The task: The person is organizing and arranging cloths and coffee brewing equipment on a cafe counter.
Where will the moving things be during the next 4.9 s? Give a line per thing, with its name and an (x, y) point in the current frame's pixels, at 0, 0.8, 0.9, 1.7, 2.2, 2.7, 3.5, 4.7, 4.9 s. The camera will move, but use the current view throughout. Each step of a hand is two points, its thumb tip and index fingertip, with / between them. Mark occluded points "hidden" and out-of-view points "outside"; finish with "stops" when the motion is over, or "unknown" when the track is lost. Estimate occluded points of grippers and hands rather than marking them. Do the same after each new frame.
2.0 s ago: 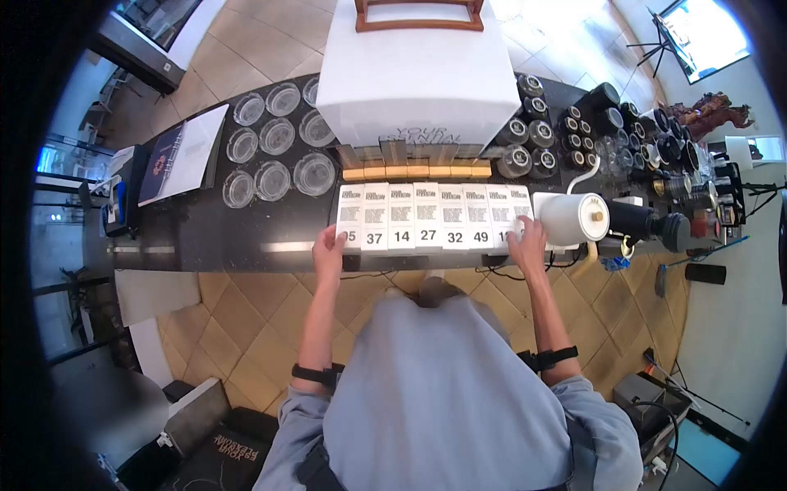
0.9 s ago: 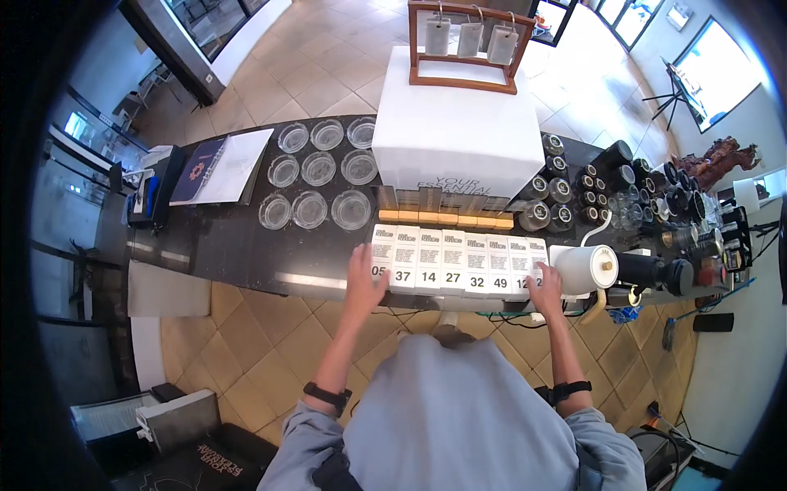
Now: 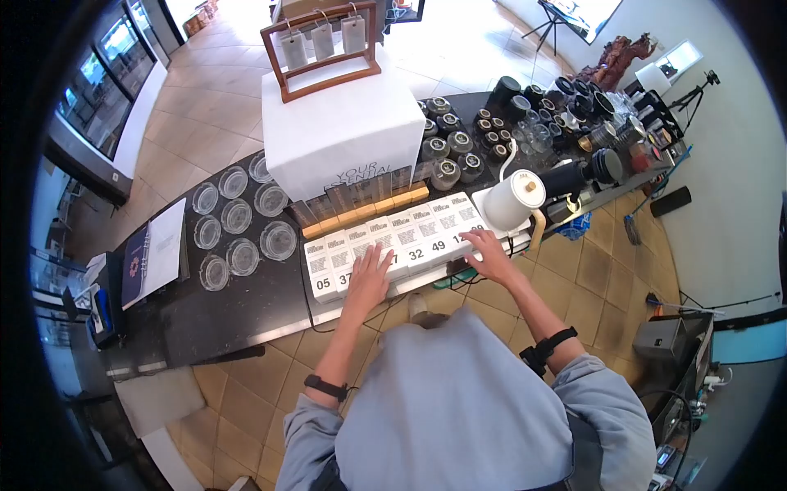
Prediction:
left hand: (389, 282)/(391, 252) (407, 277)/(407, 249) (411, 276)/(408, 247) (502, 212)/(502, 200) (477, 178)/(480, 156) (474, 174)/(475, 162) (472, 174)/(478, 164) (575, 121)/(568, 112) (604, 137)/(597, 126)
right hand: (468, 258)/(462, 236) (506, 246)/(500, 241) (513, 235)/(505, 231) (554, 211)/(559, 222) (554, 214)/(560, 223) (647, 153)/(649, 164) (624, 141)/(622, 146) (617, 140)/(618, 131) (614, 138)/(613, 134)

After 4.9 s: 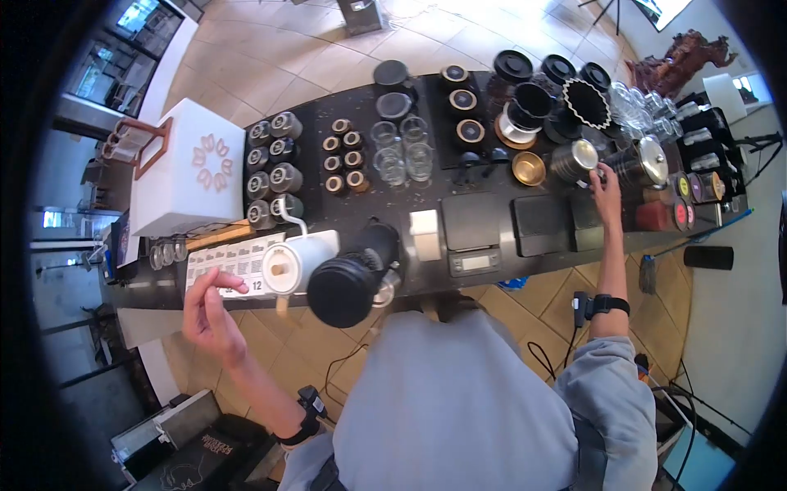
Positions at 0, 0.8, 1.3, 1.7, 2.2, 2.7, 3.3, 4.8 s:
small ribbed steel pitcher: (574, 161) (574, 164) (591, 176) (466, 70) (314, 74) (320, 77) (334, 88) (338, 92)
left hand: (209, 289)/(212, 265) (215, 273)/(220, 246) (217, 218)/(224, 197) (320, 122)/(317, 77) (293, 67)/(288, 52) (309, 71)/(297, 60) (323, 96)/(313, 72) (318, 109)/(328, 86)
right hand: (593, 172)/(600, 163) (592, 184)/(595, 187) (620, 208)/(620, 209) (540, 103)/(540, 110) (337, 69)/(356, 74) (330, 78)/(344, 82) (339, 90)/(350, 93) (348, 77)/(357, 78)

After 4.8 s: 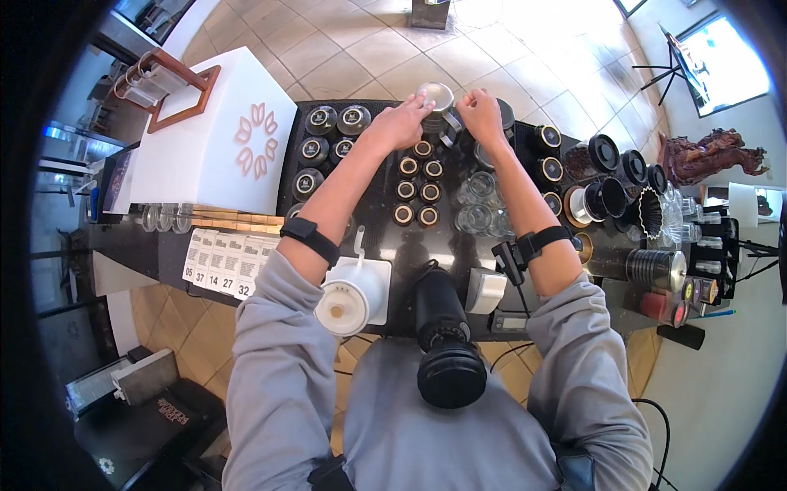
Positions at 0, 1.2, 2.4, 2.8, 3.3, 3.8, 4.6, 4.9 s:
left hand: (415, 127)/(432, 102) (413, 123)/(432, 100) (421, 114)/(437, 91) (203, 140)/(230, 85) outside (608, 359)/(611, 345) (585, 268)/(585, 245) (581, 262)/(575, 238)
right hand: (458, 103)/(465, 107) (460, 147)/(454, 132) (511, 186)/(520, 187) (583, 330)/(590, 340) (607, 385)/(609, 385) (610, 383)/(610, 378) (625, 301)/(634, 284) (587, 268)/(601, 238)

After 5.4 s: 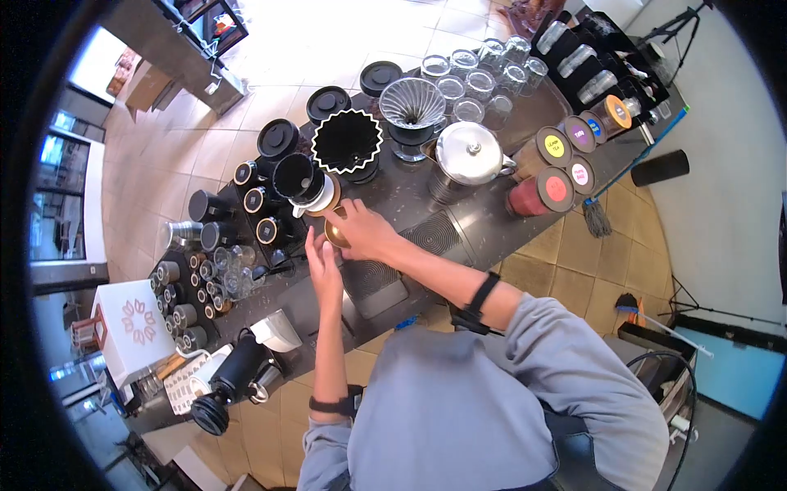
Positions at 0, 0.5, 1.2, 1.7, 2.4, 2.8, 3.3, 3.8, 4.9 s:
small gold bowl: (338, 230) (553, 169) (531, 116) (523, 124) stops
French press with steel lid: (465, 161) (465, 161) (465, 161) (459, 164) (459, 159) (461, 154) (464, 163) (411, 207) (331, 228)
left hand: (326, 245)/(313, 230) (399, 250)/(406, 227) (461, 175)/(429, 169) (461, 175)/(432, 170) (459, 172)/(424, 162) (459, 170)/(424, 149) (464, 196)/(408, 167) (405, 253)/(348, 221) (317, 258)/(287, 230)
right hand: (347, 252)/(328, 213) (555, 208)/(551, 132) (527, 127)/(524, 96) (518, 136)/(513, 106) (533, 151)/(521, 123) (504, 170)/(500, 164) (508, 178)/(506, 167) (459, 219)/(456, 209) (369, 239)/(372, 227)

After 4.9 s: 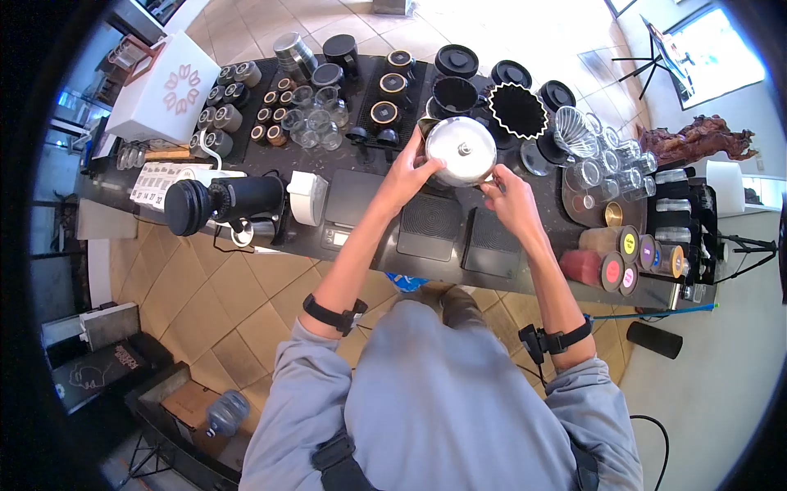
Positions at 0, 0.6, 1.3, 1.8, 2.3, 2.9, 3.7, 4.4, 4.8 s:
left hand: (445, 162)/(430, 123) (447, 144)/(435, 114) (447, 145)/(433, 116) (407, 208)/(399, 183) (397, 257)/(396, 243) (374, 194)/(371, 176) (375, 177)/(370, 161) stops
right hand: (484, 188)/(492, 182) (487, 176)/(491, 168) (483, 181)/(489, 174) (484, 206)/(493, 188) (446, 286)/(442, 280) (398, 210)/(396, 199) (380, 181)/(384, 165) (377, 180)/(385, 167) unknown

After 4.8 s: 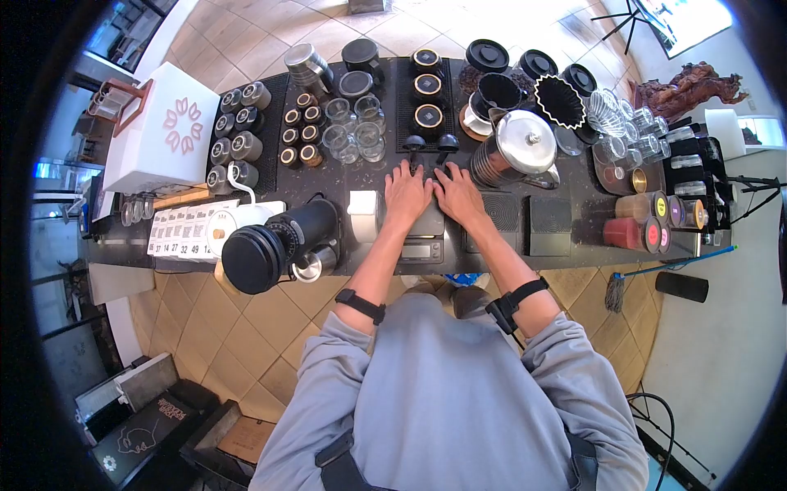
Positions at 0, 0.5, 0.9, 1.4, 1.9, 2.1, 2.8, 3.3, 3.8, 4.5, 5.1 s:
left hand: (429, 181)/(419, 166) (431, 181)/(419, 166) (431, 182)/(419, 166) (431, 181)/(420, 166) (432, 181)/(419, 166) (432, 181)/(419, 166) (434, 192)/(419, 168) (430, 261)/(432, 258) (441, 266)/(443, 263) (384, 372)/(387, 373) (407, 360)/(407, 360)

